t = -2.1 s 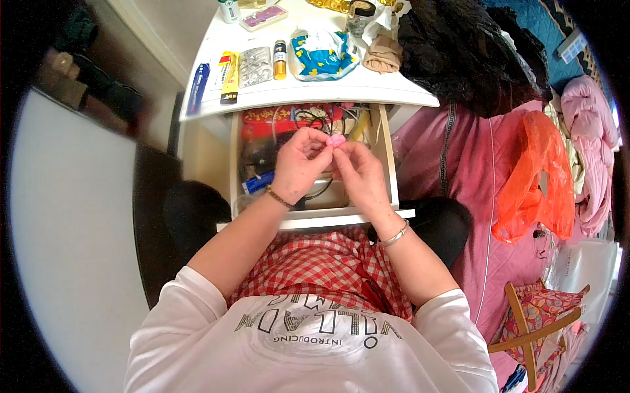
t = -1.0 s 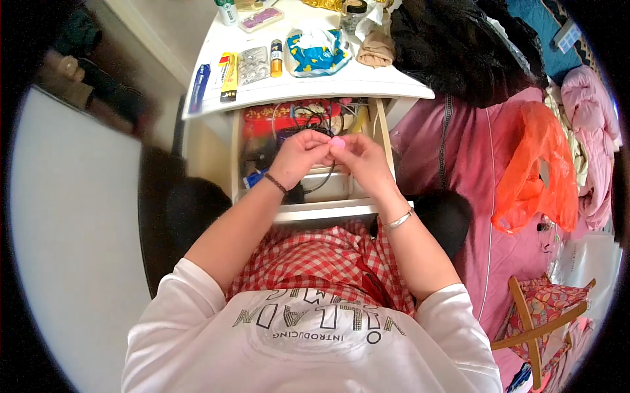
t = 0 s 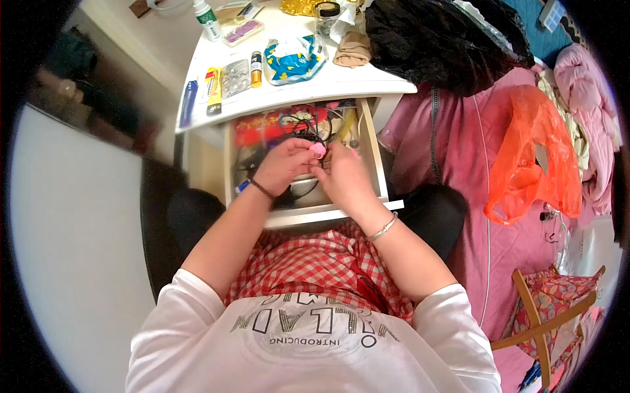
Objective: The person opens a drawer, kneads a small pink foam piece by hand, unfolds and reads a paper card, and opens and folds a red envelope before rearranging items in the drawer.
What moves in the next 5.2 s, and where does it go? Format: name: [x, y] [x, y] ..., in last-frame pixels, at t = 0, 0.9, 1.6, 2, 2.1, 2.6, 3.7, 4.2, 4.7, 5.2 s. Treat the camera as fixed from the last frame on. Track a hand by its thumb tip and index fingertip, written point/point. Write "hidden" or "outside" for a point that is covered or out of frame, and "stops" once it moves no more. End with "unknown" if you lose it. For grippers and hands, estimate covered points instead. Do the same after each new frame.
small pink foam piece: [318, 150] [353, 153] hidden hidden hidden hidden hidden hidden hidden hidden
left hand: [313, 151]/[315, 148] [350, 153]/[350, 144] [356, 150]/[356, 146] [359, 164]/[358, 162] [359, 169]/[357, 165] [359, 169]/[358, 163] [290, 175]/[287, 177] [298, 177]/[294, 178] [300, 176]/[296, 178] [303, 172]/[300, 175]
right hand: [318, 167]/[330, 156] [303, 201]/[309, 201] [315, 204]/[314, 206] [314, 204]/[313, 207] [314, 204]/[313, 208] [355, 155]/[358, 152] [347, 167]/[348, 164] [344, 155]/[349, 147] [345, 153]/[346, 151] [341, 156]/[342, 153]

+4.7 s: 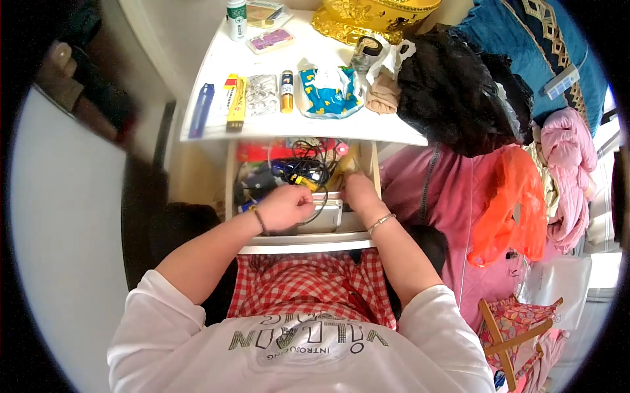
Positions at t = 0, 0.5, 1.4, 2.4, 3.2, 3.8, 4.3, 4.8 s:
left hand: [313, 208]/[307, 209] [314, 204]/[310, 205] [316, 194]/[319, 191] [302, 217]/[305, 202] [299, 216]/[301, 209] [301, 216]/[304, 207] [305, 215]/[314, 182] [301, 218]/[306, 192]
right hand: [348, 186]/[349, 183] [345, 189]/[345, 185] [350, 115]/[347, 115] outside outside outside outside [367, 174]/[366, 172]

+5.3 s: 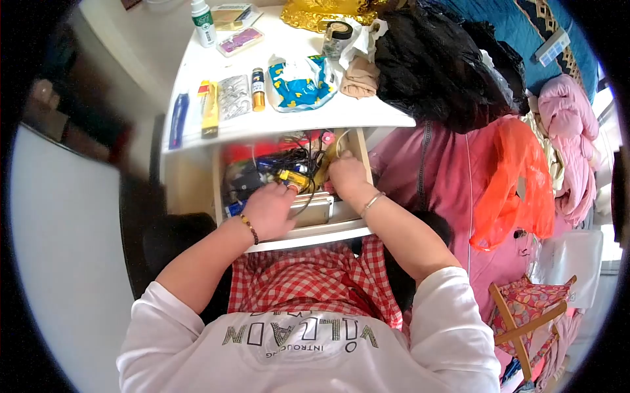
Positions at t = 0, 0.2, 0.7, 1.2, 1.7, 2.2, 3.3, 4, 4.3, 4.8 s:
small dark coin: [336, 165] [332, 166] [319, 167] hidden hidden hidden hidden hidden hidden hidden
left hand: [293, 220]/[293, 190] [294, 220]/[293, 191] [293, 225]/[293, 196] [292, 228]/[294, 196] [292, 229]/[294, 199] [293, 228]/[293, 199] [294, 229]/[292, 203] [293, 229]/[290, 209] stops
right hand: [338, 172]/[340, 169] [338, 171]/[338, 168] [326, 171]/[320, 164] [338, 166]/[336, 159] [331, 188]/[329, 183] [327, 173]/[324, 153] [309, 178]/[301, 156] [323, 174]/[321, 155] [323, 175]/[322, 169] [327, 143]/[327, 141]

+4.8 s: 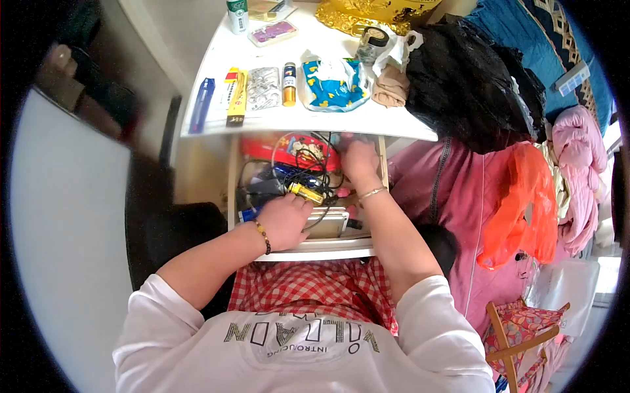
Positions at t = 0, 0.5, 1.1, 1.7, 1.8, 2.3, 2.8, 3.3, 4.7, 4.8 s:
folded white and blue paper card: hidden hidden hidden [338, 162] [338, 162] [330, 149] [320, 144] [320, 146] [331, 150] [331, 150]
left hand: [305, 233]/[305, 208] [304, 235]/[305, 208] [304, 234]/[305, 207] [329, 172]/[326, 153] [331, 169]/[333, 158] [317, 152]/[321, 156] [305, 148]/[306, 162] [310, 147]/[310, 158] [316, 155]/[319, 163] [315, 154]/[319, 160]
right hand: [347, 147]/[347, 145] [343, 153]/[345, 148] [342, 154]/[345, 151] [353, 160]/[349, 158] [352, 159]/[347, 156] [343, 146]/[337, 144] [328, 162]/[327, 168] [330, 168]/[327, 174] [343, 155]/[338, 161] [343, 156]/[338, 161]

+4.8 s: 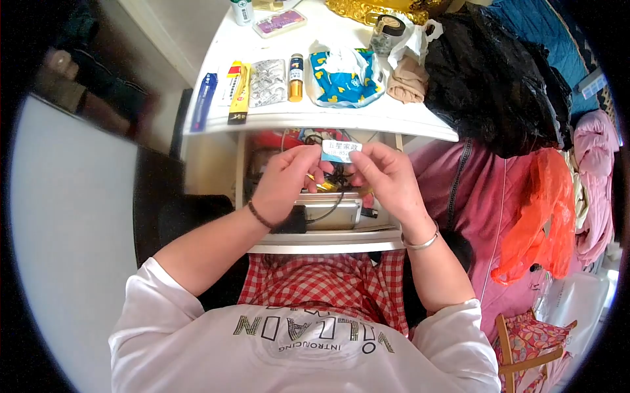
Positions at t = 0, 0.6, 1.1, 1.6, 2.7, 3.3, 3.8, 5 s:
left hand: [323, 155]/[328, 161] [327, 163]/[331, 159] [332, 169]/[337, 157] [328, 162]/[333, 164] [318, 156]/[329, 157] stops

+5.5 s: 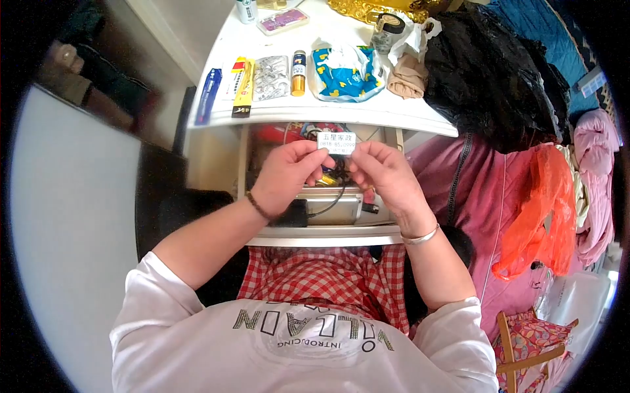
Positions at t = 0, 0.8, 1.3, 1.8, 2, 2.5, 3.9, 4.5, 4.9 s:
folded white and blue paper card: [337, 143] [342, 144] [338, 148] [338, 153] [331, 149] [331, 150] [323, 159] [339, 153] [340, 154]
left hand: [324, 153]/[331, 163] [326, 150]/[332, 150] [318, 143]/[327, 146] [319, 143]/[329, 142] [318, 140]/[329, 138] [326, 151]/[331, 139] [316, 144]/[319, 148] [326, 154]/[322, 140] [323, 159]/[324, 151]
right hand: [355, 152]/[352, 163] [352, 153]/[350, 151] [347, 159]/[347, 156] [349, 162]/[350, 151] [342, 163]/[344, 153] [350, 157]/[343, 156] [345, 165]/[342, 155] [352, 152]/[345, 155] [347, 159]/[344, 154]

